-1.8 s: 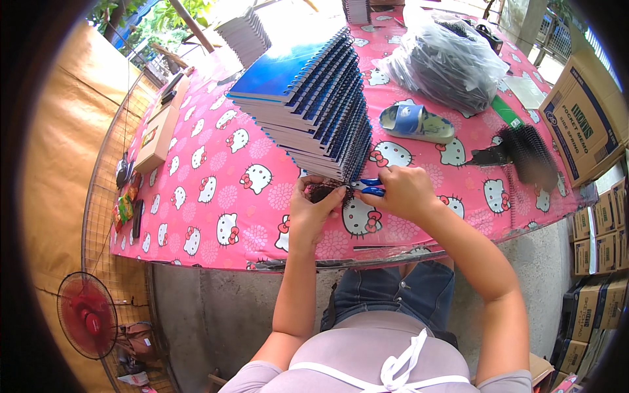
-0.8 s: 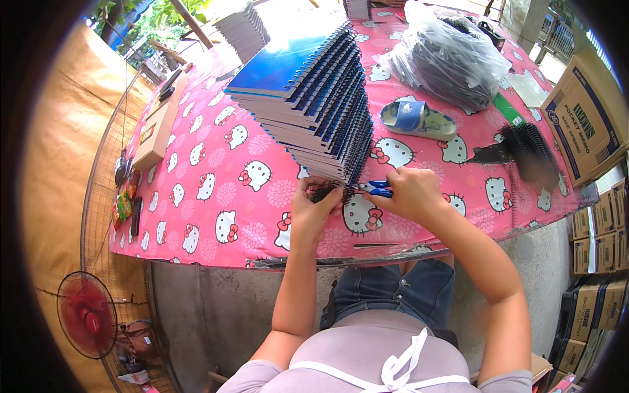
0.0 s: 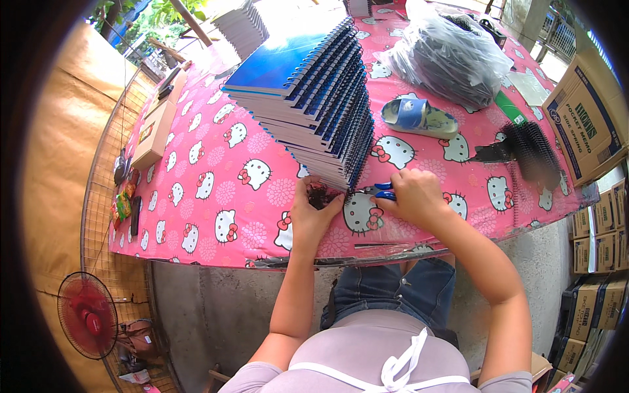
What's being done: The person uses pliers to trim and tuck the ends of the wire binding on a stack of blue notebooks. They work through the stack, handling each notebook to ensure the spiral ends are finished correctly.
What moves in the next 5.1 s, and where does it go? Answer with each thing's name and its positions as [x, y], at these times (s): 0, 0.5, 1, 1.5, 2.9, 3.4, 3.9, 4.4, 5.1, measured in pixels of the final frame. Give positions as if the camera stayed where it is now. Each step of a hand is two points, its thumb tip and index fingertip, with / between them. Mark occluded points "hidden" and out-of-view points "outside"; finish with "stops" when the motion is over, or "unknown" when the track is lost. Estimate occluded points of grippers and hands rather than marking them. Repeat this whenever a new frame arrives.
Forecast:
blue-handled cutting pliers: [379, 190] [377, 188] [369, 188] [451, 160] [493, 156] [481, 161] [359, 119] [350, 143] [364, 140]
bunch of black wire offcuts: [320, 196] [332, 203] [338, 203] [367, 219] hidden hidden hidden hidden hidden
left hand: [344, 196]/[321, 182] [345, 200]/[326, 187] [348, 201]/[336, 195] [383, 236]/[369, 203] [470, 22]/[450, 11] [474, 97]/[471, 47] [349, 75]/[340, 71] [358, 89]/[344, 87] [344, 78]/[333, 95]
right hand: [375, 203]/[397, 187] [372, 196]/[395, 178] [370, 196]/[391, 181] [434, 170]/[449, 161] [500, 153]/[478, 151] [480, 159]/[475, 149] [355, 142]/[374, 96] [359, 132]/[355, 144] [357, 153]/[371, 117]

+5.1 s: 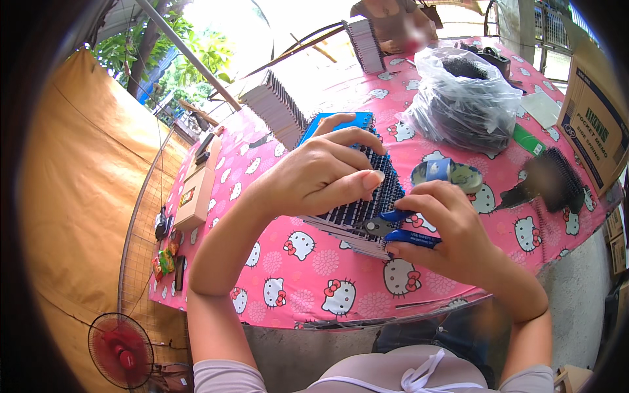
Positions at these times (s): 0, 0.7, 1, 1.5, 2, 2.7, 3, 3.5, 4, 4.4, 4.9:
blue-handled cutting pliers: [395, 228] [388, 229] [396, 223] [396, 228] [393, 232] [395, 230] [384, 228] [394, 234] [405, 233] [388, 240] [394, 232]
left hand: [373, 182]/[365, 191] [377, 182]/[365, 191] [374, 181]/[361, 189] [374, 193]/[361, 197] [372, 192]/[356, 196] [383, 190]/[359, 194] [384, 192]/[357, 195] [383, 196]/[356, 196] [421, 87]/[430, 71] [415, 124]/[399, 112] [406, 126]/[395, 108]
right hand: [390, 240]/[399, 207] [390, 237]/[398, 211] [392, 236]/[398, 206] [394, 241]/[399, 208] [395, 243]/[400, 223] [395, 246]/[405, 209] [390, 238]/[400, 233] [397, 241]/[404, 221] [406, 246]/[414, 214] [395, 234]/[395, 243] [397, 243]/[399, 231]

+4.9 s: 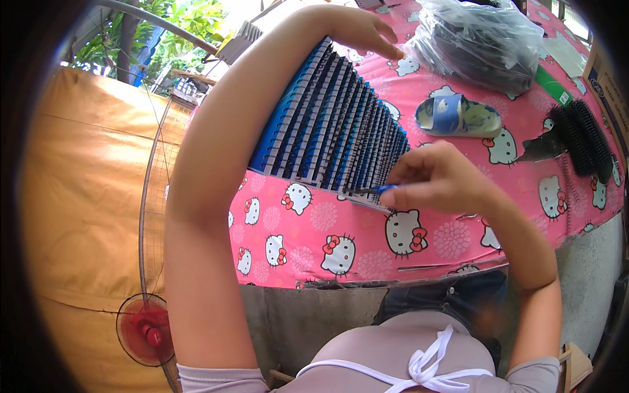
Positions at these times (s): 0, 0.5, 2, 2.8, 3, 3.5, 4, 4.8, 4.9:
blue-handled cutting pliers: [384, 190] [388, 191] [400, 192] [390, 192] [383, 193] [398, 196] [406, 190] [400, 204] [394, 197]
right hand: [387, 203]/[392, 187] [389, 206]/[396, 182] [409, 203]/[413, 175] [413, 195]/[404, 168] [412, 192]/[406, 174] [401, 196]/[416, 193] [414, 204]/[416, 173] [401, 198]/[412, 205] [402, 205]/[410, 195]

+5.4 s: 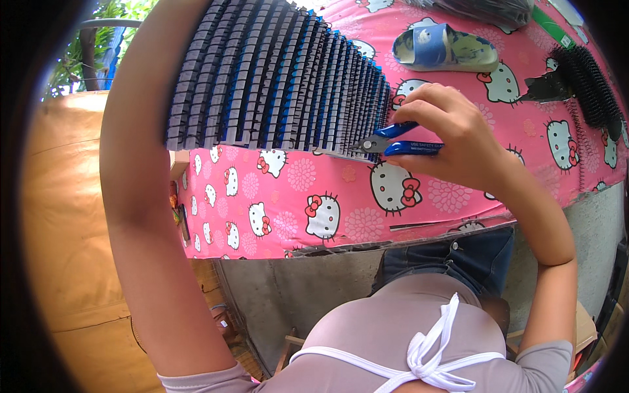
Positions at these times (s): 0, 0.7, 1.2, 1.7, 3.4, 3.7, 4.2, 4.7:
blue-handled cutting pliers: [392, 141] [394, 145] [393, 145] [386, 154] [396, 147] [405, 148] [404, 158] [405, 152]
right hand: [400, 156]/[400, 119] [398, 163]/[400, 121] [395, 163]/[402, 136] [386, 148]/[404, 149] [398, 157]/[407, 134] [403, 164]/[414, 141] [400, 155]/[417, 154] [410, 166]/[414, 135]

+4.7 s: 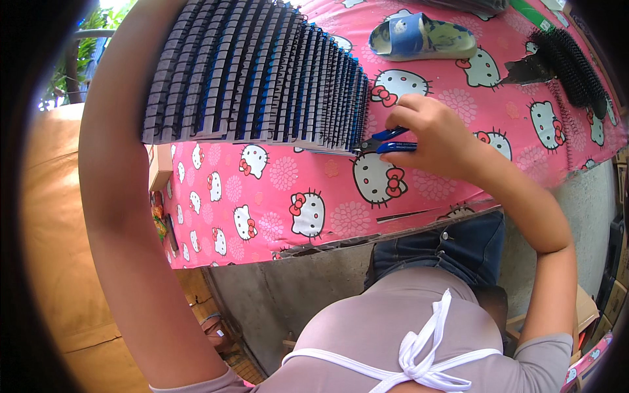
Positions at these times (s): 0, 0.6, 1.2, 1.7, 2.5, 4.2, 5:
blue-handled cutting pliers: [386, 142] [399, 146] [393, 152] [395, 148] [404, 146] [474, 181] [487, 204]
stack of blue spiral notebooks: [258, 79] [258, 79] [258, 79] [258, 79] [258, 79] [258, 79] [311, 65]
right hand: [393, 156]/[394, 125] [396, 157]/[400, 126] [385, 143]/[405, 144] [390, 158]/[395, 135] [395, 157]/[398, 130] [447, 166]/[471, 118] [349, 73]/[342, 90]

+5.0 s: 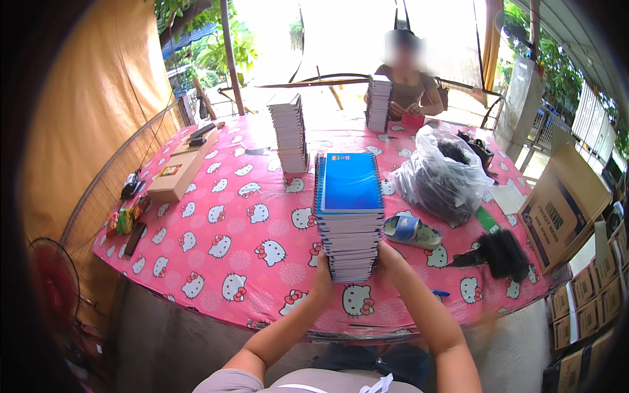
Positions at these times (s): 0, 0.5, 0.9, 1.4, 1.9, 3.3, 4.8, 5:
blue-handled cutting pliers: [440, 294] [440, 294] [440, 294] [440, 294] [440, 294] [410, 292] [435, 274] [424, 270]
stack of blue spiral notebooks: [350, 218] [366, 223] [363, 222] [370, 213] [358, 219] [389, 216] stops
left hand: [321, 249]/[337, 244] [312, 262]/[310, 256] [321, 240]/[334, 243] [337, 266]/[328, 260] [300, 171]/[338, 148] [316, 257]/[333, 250] [333, 199]/[318, 176] [340, 189]/[327, 169]
right hand: [369, 235]/[357, 243] [404, 240]/[393, 245] [386, 251]/[367, 249] [384, 209]/[367, 217] [408, 224]/[412, 169] [401, 288]/[416, 265] [428, 278]/[436, 268] [417, 274]/[424, 263]

